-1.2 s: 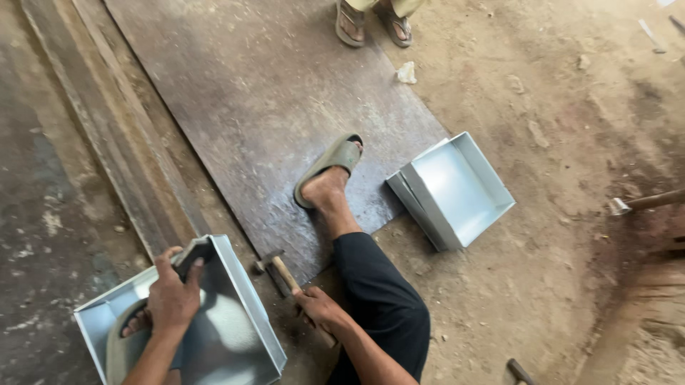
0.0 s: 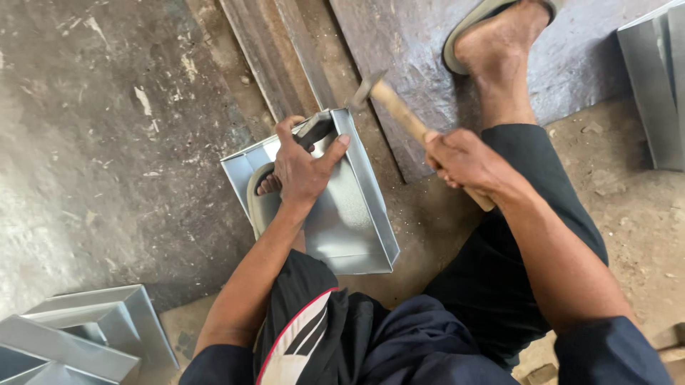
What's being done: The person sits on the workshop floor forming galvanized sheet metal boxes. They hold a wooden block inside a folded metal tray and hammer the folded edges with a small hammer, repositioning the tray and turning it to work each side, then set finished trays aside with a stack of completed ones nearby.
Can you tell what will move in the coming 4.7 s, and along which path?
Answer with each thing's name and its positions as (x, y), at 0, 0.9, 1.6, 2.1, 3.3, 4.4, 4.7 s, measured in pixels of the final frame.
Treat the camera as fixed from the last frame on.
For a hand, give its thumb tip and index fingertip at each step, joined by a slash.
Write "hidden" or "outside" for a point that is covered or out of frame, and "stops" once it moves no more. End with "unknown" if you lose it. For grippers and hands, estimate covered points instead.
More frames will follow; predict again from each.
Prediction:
small wooden-handled hammer: (415, 128) (403, 144) (386, 154) (371, 163) (373, 151) (403, 136) (419, 142)
left hand: (347, 140)/(301, 118) (343, 143)/(299, 122) (339, 143)/(295, 123) (338, 143)/(295, 124) (334, 142)/(291, 122) (326, 148)/(306, 129) (326, 146)/(303, 128)
right hand: (430, 129)/(438, 163) (422, 139)/(431, 175) (398, 174)/(396, 202) (388, 174)/(381, 206) (388, 161)/(384, 192) (415, 142)/(419, 179) (425, 152)/(429, 188)

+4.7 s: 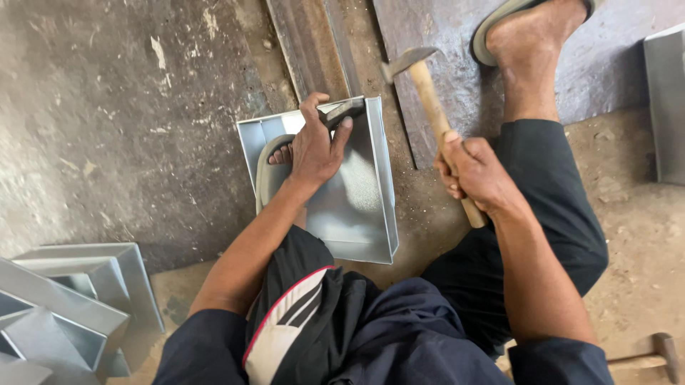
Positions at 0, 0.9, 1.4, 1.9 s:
small wooden-handled hammer: (439, 126) (483, 152) (428, 182) (488, 168)
dark backing block: (342, 112) (346, 133) stops
left hand: (344, 121)/(323, 99) (360, 160)/(367, 109) stops
right hand: (444, 137)/(443, 175) (487, 167)/(458, 182) (433, 199)/(423, 213) (441, 196)/(426, 208)

